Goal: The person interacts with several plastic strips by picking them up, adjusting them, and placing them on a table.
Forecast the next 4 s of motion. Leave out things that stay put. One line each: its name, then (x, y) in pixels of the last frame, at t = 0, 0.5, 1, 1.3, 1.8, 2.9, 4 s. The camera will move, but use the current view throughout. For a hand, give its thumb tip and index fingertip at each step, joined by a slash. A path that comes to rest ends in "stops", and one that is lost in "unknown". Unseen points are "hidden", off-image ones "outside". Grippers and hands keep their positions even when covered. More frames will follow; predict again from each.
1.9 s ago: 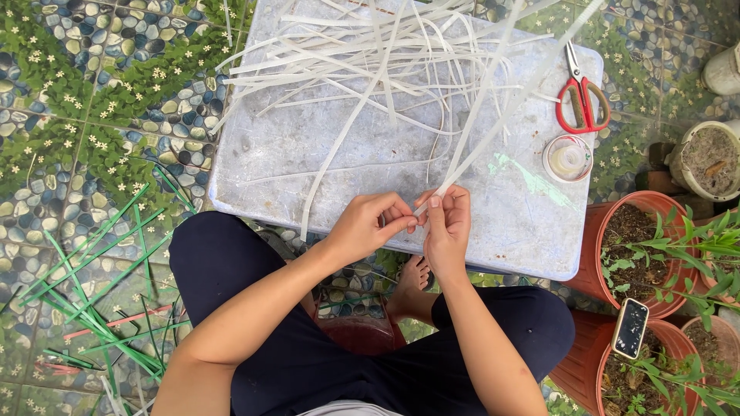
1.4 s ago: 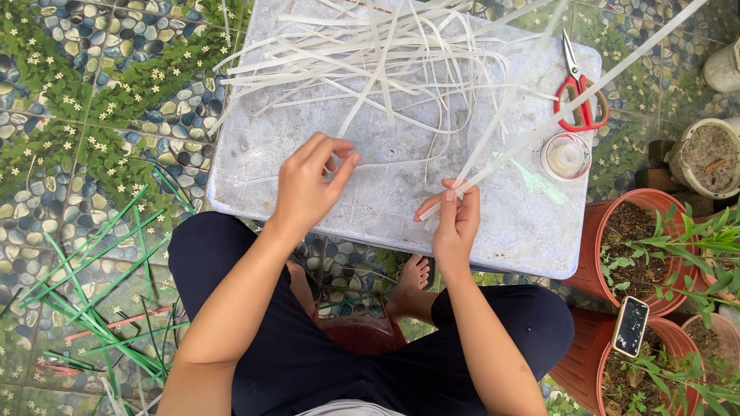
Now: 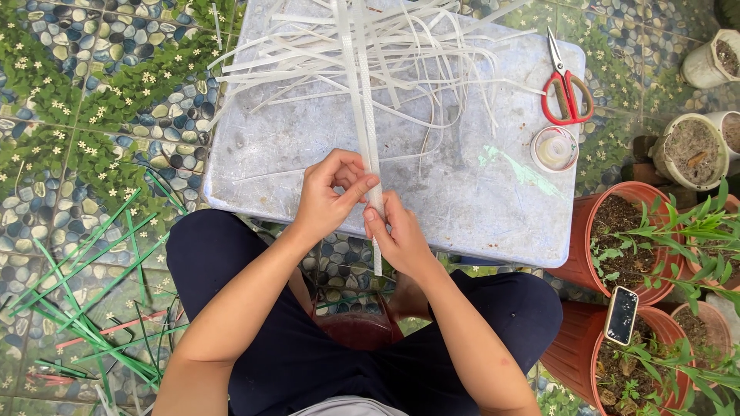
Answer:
bunch of white plastic strips: (363, 110) (409, 117) (512, 108) (581, 122) (523, 109) (321, 144) (315, 154)
white plastic strip: (324, 168) (324, 168) (352, 165) (427, 174) (401, 136) (297, 142) hidden
left hand: (375, 179)/(363, 170) (372, 176)/(378, 154) (348, 172)/(350, 171) (364, 194)/(370, 190) (385, 200)/(389, 186) (250, 103)/(242, 82) (233, 102)/(225, 83)
right hand: (369, 211)/(368, 218) (407, 191)/(392, 181) (496, 174)/(474, 167) (529, 180)/(508, 164) (469, 180)/(452, 173) (390, 224)/(383, 232) (395, 223)/(390, 234)

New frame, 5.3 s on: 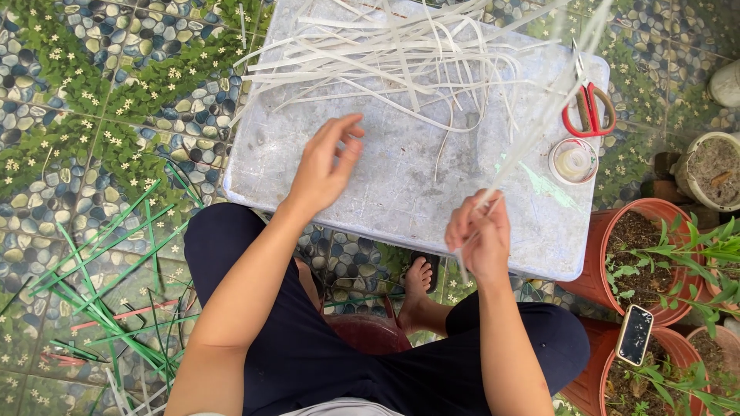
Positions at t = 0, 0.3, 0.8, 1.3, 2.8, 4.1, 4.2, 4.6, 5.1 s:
bunch of white plastic strips: (543, 116) (559, 118) (587, 134) (554, 117) (440, 122) (376, 127) (384, 127) (469, 101) (488, 105)
white plastic strip: (382, 98) (382, 98) (382, 98) (365, 122) (375, 135) (308, 126) (303, 129) (325, 187) (345, 171)
left hand: (354, 141)/(361, 118) (396, 171)/(402, 143) (386, 162)/(395, 122) (388, 152)/(400, 133) (377, 153)/(387, 150) (277, 96)/(282, 98) (271, 96)/(283, 104) (284, 119)/(296, 174) (298, 144)/(305, 168)
right hand: (474, 208)/(472, 204) (500, 198)/(490, 194) (510, 200)/(495, 193) (503, 203)/(476, 208) (439, 203)/(407, 214) (416, 228)/(410, 243) (423, 222)/(414, 233) (453, 194)/(438, 198) (460, 196)/(444, 201)

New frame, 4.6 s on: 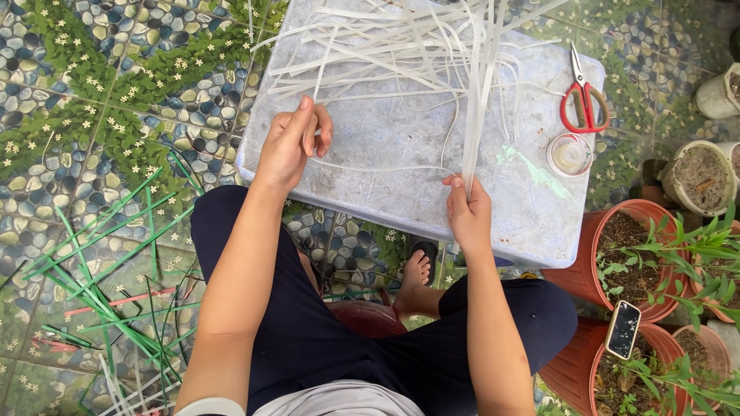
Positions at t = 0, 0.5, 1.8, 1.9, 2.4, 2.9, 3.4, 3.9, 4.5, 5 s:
bunch of white plastic strips: (478, 92) (496, 96) (497, 81) (494, 79) (506, 85) (518, 91) (606, 107) (651, 175) (680, 277) (719, 274)
white plastic strip: (341, 166) (358, 153) (352, 125) (353, 124) (359, 128) (369, 119) hidden hidden hidden hidden
pale blue plastic table: (422, 121) (422, 121) (422, 121) (422, 121) (422, 121) (422, 121) (422, 121) (427, 116) (402, 190) (393, 215)
left hand: (307, 98)/(314, 152) (312, 129)/(317, 152) (302, 117)/(311, 123) (301, 117)/(311, 124) (301, 115)/(311, 122) (307, 114)/(316, 121) (261, 122)/(278, 133) (244, 137)/(242, 136) (228, 254)/(219, 231) (216, 280)/(206, 256)
right hand: (459, 181)/(444, 185) (466, 183)/(450, 188) (464, 185)/(450, 188) (463, 184)/(449, 188) (467, 185)/(453, 187) (473, 180)/(458, 182) (517, 198)/(496, 202) (598, 238)/(581, 250) (603, 311)/(578, 320) (601, 319)/(574, 317)

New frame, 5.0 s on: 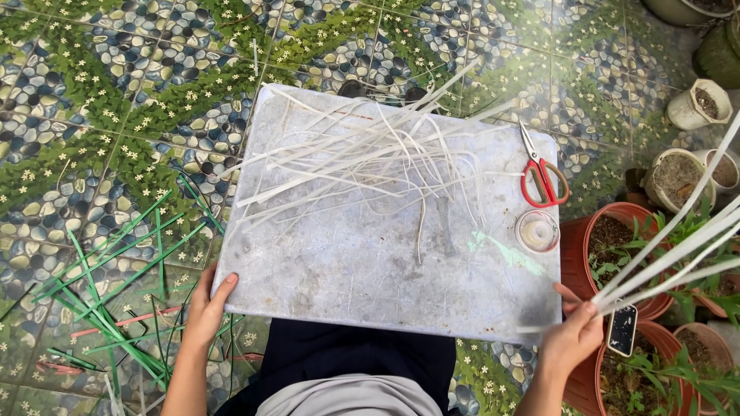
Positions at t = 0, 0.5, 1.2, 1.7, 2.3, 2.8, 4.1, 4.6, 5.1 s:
bunch of white plastic strips: (682, 248) (398, 205) (390, 210) (370, 225) (377, 223) (371, 233) (333, 247) (299, 266) (288, 270)
pale blue plastic table: (393, 214) (397, 233) stops
left hand: (232, 276)/(221, 259) (364, 275)/(385, 255) (383, 302)/(397, 299) (375, 314)/(394, 310) (381, 311)/(389, 317) (375, 293)/(397, 294) (346, 279)/(345, 243) (268, 245)/(240, 208) (256, 250)/(237, 217)
right hand: (587, 300)/(564, 302) (391, 297)/(378, 288) (375, 308)/(363, 297) (384, 305)/(372, 299) (379, 309)/(367, 298) (375, 311)/(364, 297) (371, 317)/(362, 321) (365, 324)/(354, 328) (365, 328)/(354, 331)

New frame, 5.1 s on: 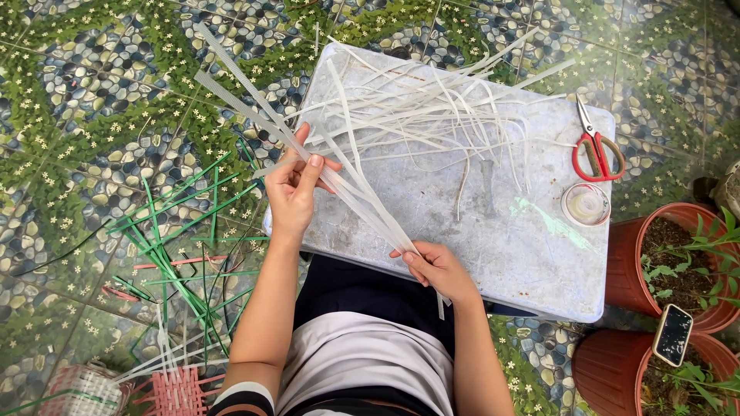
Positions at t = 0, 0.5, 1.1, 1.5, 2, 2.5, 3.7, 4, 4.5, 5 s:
bunch of white plastic strips: (341, 185) (347, 187) (348, 196) (349, 198) (339, 179) (349, 177) (360, 171) (351, 183) (356, 183) (361, 180)
left hand: (317, 158)/(303, 125) (306, 155)/(298, 123) (311, 163)/(328, 169) (312, 166)/(326, 177) (302, 151)/(299, 129) (299, 152)/(310, 130) (290, 172)/(288, 158) (333, 155)/(324, 135) (305, 143)/(315, 126) (326, 143)/(327, 120)

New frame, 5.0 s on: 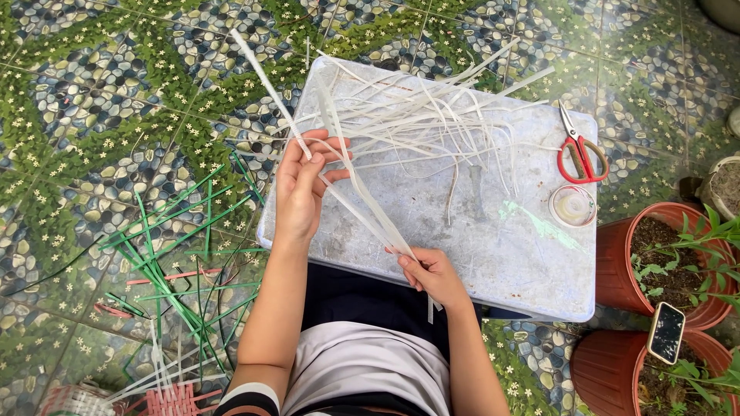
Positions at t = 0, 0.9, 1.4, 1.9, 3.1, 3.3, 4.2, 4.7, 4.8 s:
bunch of white plastic strips: (353, 187) (350, 186) (352, 184) (418, 170) (443, 168) (436, 168) (396, 174) (401, 166) (402, 167)
left hand: (317, 152)/(318, 130) (292, 150)/(318, 136) (270, 164)/(304, 166) (284, 204)/(299, 230) (327, 223)/(316, 246) (292, 205)/(301, 230) (310, 183)/(303, 172) (411, 206)/(409, 187) (413, 206)/(413, 187)
right hand: (399, 256)/(390, 263) (397, 254)/(402, 276) (403, 253)/(392, 253) (428, 235)/(416, 222) (438, 232)/(428, 217) (434, 233)/(424, 219) (423, 243)/(403, 246) stops

